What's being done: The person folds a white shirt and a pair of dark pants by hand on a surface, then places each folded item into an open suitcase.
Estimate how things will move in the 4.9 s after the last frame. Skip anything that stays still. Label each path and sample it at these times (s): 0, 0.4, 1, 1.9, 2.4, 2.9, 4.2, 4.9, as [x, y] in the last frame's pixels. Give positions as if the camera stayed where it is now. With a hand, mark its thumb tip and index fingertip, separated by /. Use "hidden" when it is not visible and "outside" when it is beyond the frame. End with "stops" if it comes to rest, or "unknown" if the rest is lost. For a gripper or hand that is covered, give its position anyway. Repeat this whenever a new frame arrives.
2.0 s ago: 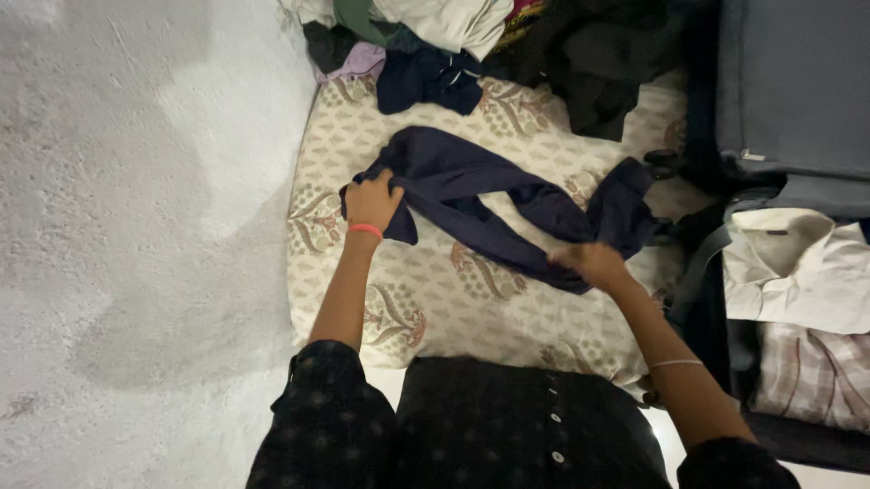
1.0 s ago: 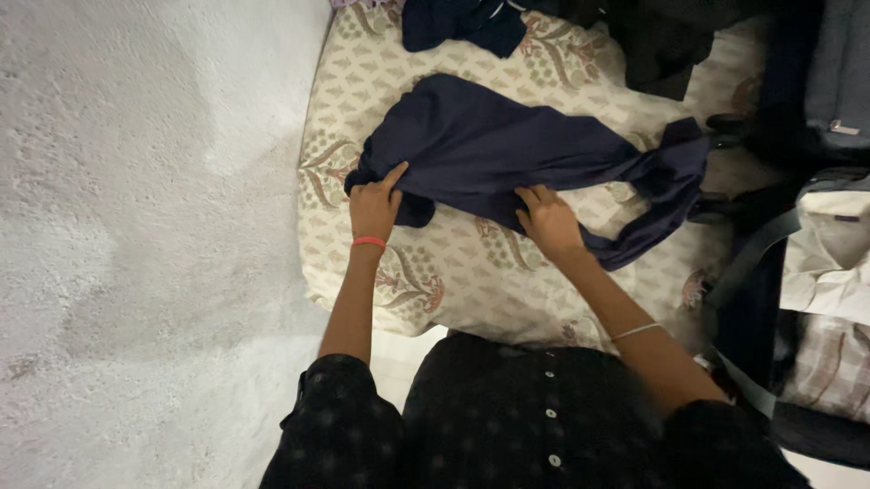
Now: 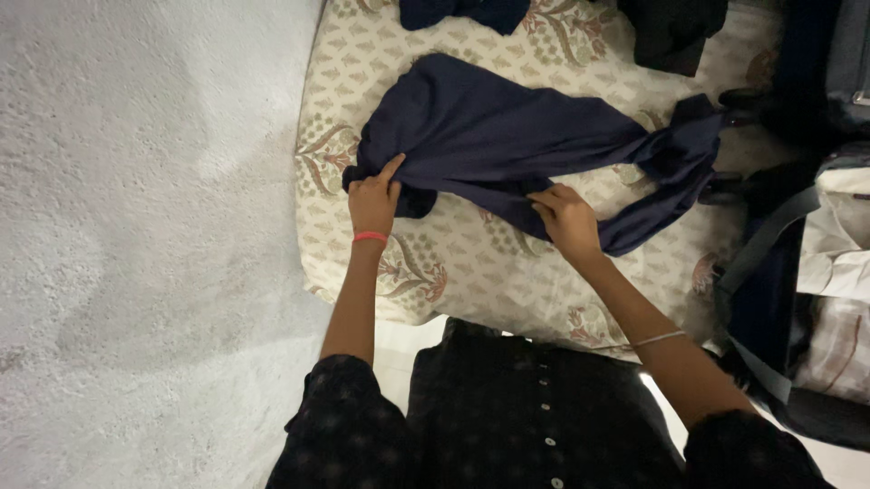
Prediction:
navy blue pants: [517, 136] [520, 137] [530, 180] [540, 181] [522, 139] [520, 136] [530, 143] [578, 101]
left hand: [395, 180]/[401, 155] [395, 179]/[403, 151] [432, 123]/[428, 115] [504, 116]/[498, 103] [440, 108]/[436, 97] [425, 114]/[420, 106] [422, 128]/[418, 119] [490, 108]/[488, 93]
right hand: [534, 205]/[531, 194] [541, 184]/[536, 178] [618, 141]/[614, 146] [576, 205]/[602, 195] [694, 162]/[699, 147] [585, 227]/[583, 216] [655, 187]/[650, 182] [844, 70]/[847, 58]

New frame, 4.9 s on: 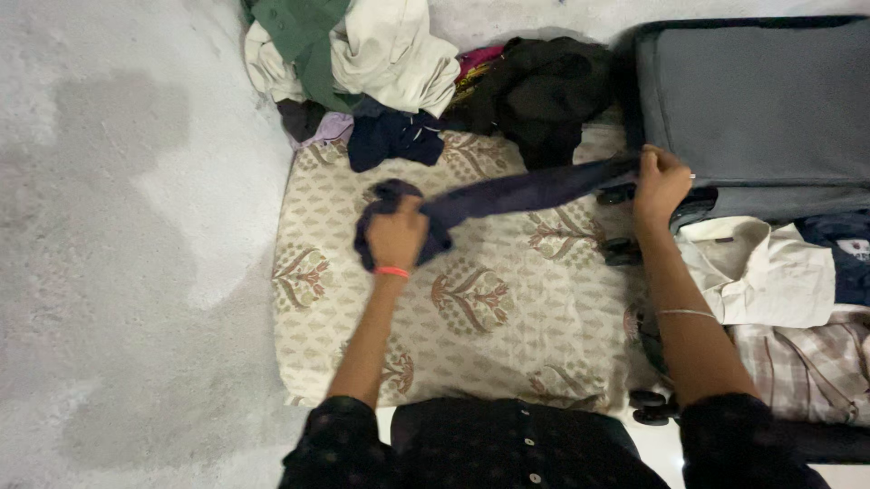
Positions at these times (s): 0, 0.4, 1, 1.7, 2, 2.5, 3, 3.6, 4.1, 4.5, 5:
navy blue pants: [483, 200] [546, 246] [536, 265] [532, 270] [535, 273] [509, 248] [503, 254] [497, 255] [472, 235] [478, 231] [486, 244]
left hand: [419, 215]/[416, 205] [527, 203]/[526, 194] [480, 184]/[487, 177] [487, 187]/[493, 199] [478, 189]/[488, 197] [429, 160]/[444, 171] [391, 186]/[404, 192] [381, 205]/[397, 207] [319, 203]/[338, 214] [336, 186]/[343, 204] [357, 246]/[367, 252]
right hand: [650, 150]/[649, 143] [543, 184]/[559, 152] [515, 217]/[509, 200] [516, 211]/[510, 201] [508, 217]/[499, 205] [554, 259]/[562, 241] [583, 282]/[592, 282] [552, 272]/[561, 265] [641, 198]/[629, 189] [635, 162]/[619, 158] [607, 268]/[586, 250]

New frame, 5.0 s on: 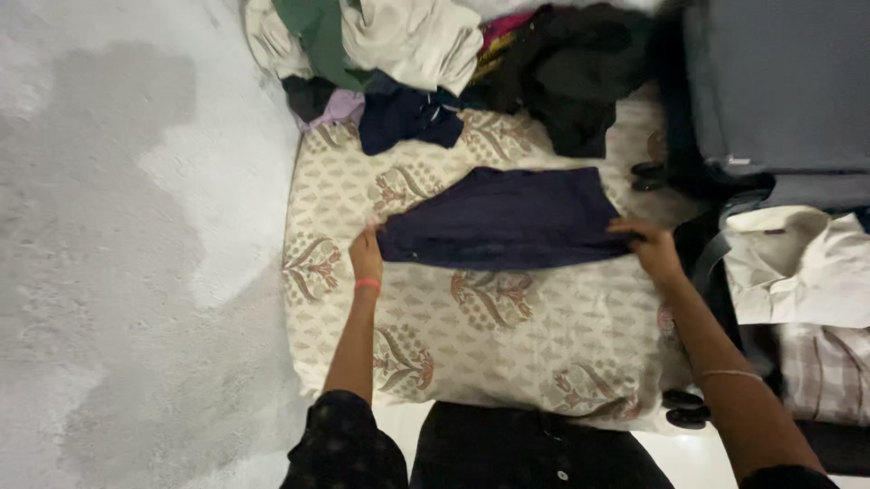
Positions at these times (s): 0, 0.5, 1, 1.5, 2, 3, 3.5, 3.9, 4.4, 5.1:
navy blue pants: [506, 220] [502, 234] [479, 246] [479, 246] [507, 242] [531, 229] [561, 226] [579, 216] [580, 218] [581, 226]
left hand: [369, 221]/[379, 227] [390, 248]/[386, 253] [476, 245]/[464, 211] [389, 255]/[345, 243] [414, 260]/[396, 254] [492, 259]/[458, 233] [520, 245]/[494, 213] [632, 244]/[614, 217] [608, 273]/[609, 237] [578, 267]/[558, 261]
right hand: [636, 249]/[614, 229] [600, 261]/[604, 242] [528, 210]/[535, 174] [466, 240]/[465, 207] [436, 244]/[432, 225] [485, 243]/[497, 211] [534, 231]/[535, 202] [635, 229]/[612, 226] [620, 252]/[632, 225] [601, 229]/[607, 205]

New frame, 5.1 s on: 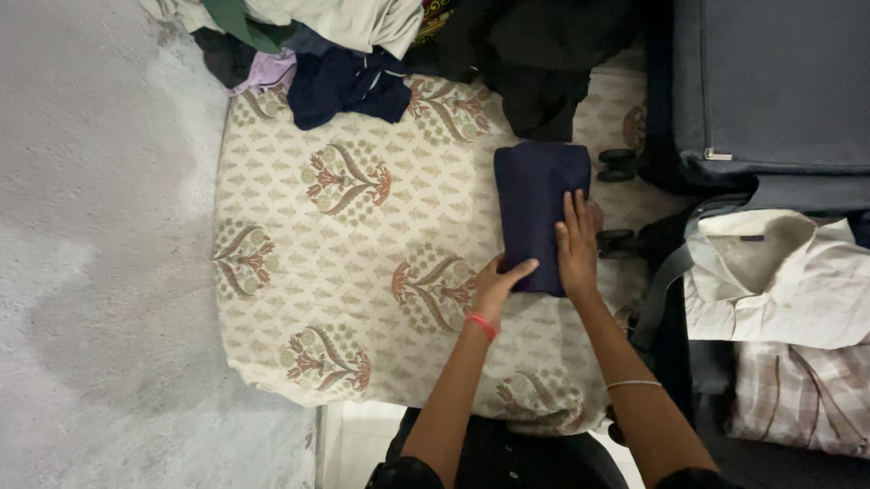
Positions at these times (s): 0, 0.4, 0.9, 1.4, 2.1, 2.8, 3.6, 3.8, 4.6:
navy blue pants: [541, 217] [523, 220] [533, 259] [721, 307] [726, 377] [720, 368] [728, 366] stops
left hand: [533, 264]/[517, 254] [506, 262]/[487, 253] [493, 275]/[483, 250] [651, 283]/[631, 244] [669, 352]/[656, 317] [663, 393]/[686, 318] [654, 386]/[670, 318] [694, 401]/[695, 335] [601, 274]/[610, 232]
right hand: [559, 223]/[568, 196] [524, 239]/[549, 215] [587, 242]/[575, 224] [815, 321]/[792, 301] [760, 389]/[758, 360] [712, 389]/[750, 329] [725, 393]/[777, 333] [720, 387]/[774, 330] [613, 273]/[625, 225]

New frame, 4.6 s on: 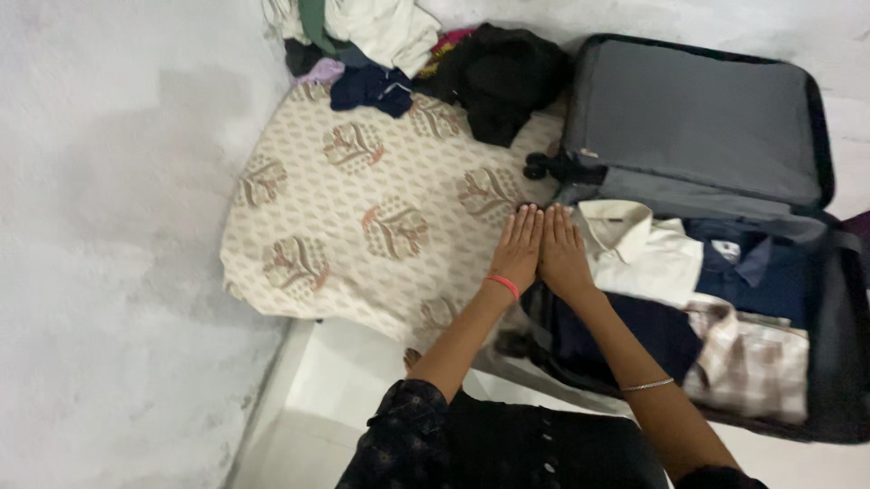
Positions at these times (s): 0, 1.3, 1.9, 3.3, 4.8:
black track pants: [503, 79] [503, 79] [474, 151] [449, 192] [442, 188]
left hand: [532, 247]/[538, 211] [457, 168]/[450, 132] [438, 190]/[430, 187] [375, 162]/[369, 161] [430, 176]/[428, 139]
right hand: [543, 251]/[550, 211] [483, 111]/[508, 56] [471, 211]/[474, 187] [515, 188]/[506, 181] [528, 181]/[526, 159]

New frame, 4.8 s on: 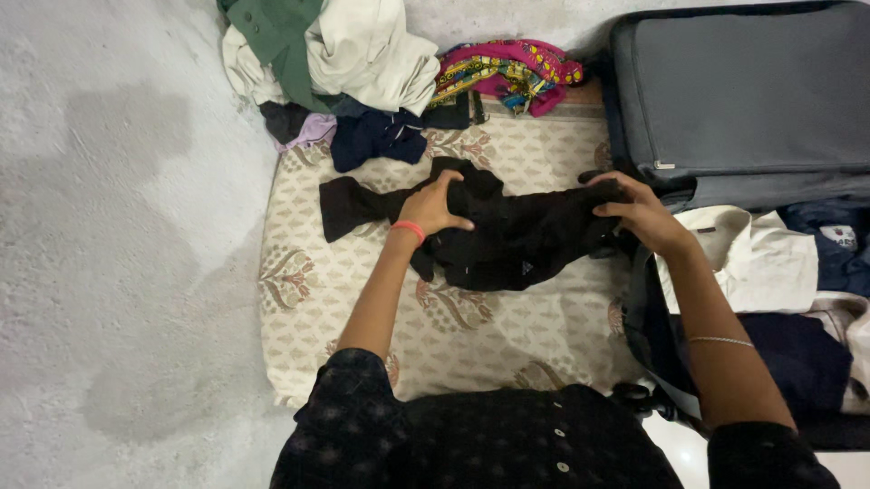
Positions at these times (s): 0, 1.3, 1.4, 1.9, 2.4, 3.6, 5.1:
black track pants: [489, 234] [453, 219] [454, 216] [463, 217] [510, 226] [477, 205] [516, 229]
left hand: [470, 220]/[456, 177] [521, 195]/[511, 184] [531, 199]/[522, 187] [550, 216]/[554, 190] [473, 241]/[444, 217] [458, 244]/[452, 224] [449, 241]/[449, 228]
right hand: [597, 214]/[588, 187] [544, 201]/[557, 190] [539, 204]/[552, 192] [560, 208]/[570, 200] [652, 221]/[659, 197] [618, 218]/[611, 194] [679, 159]/[676, 158]

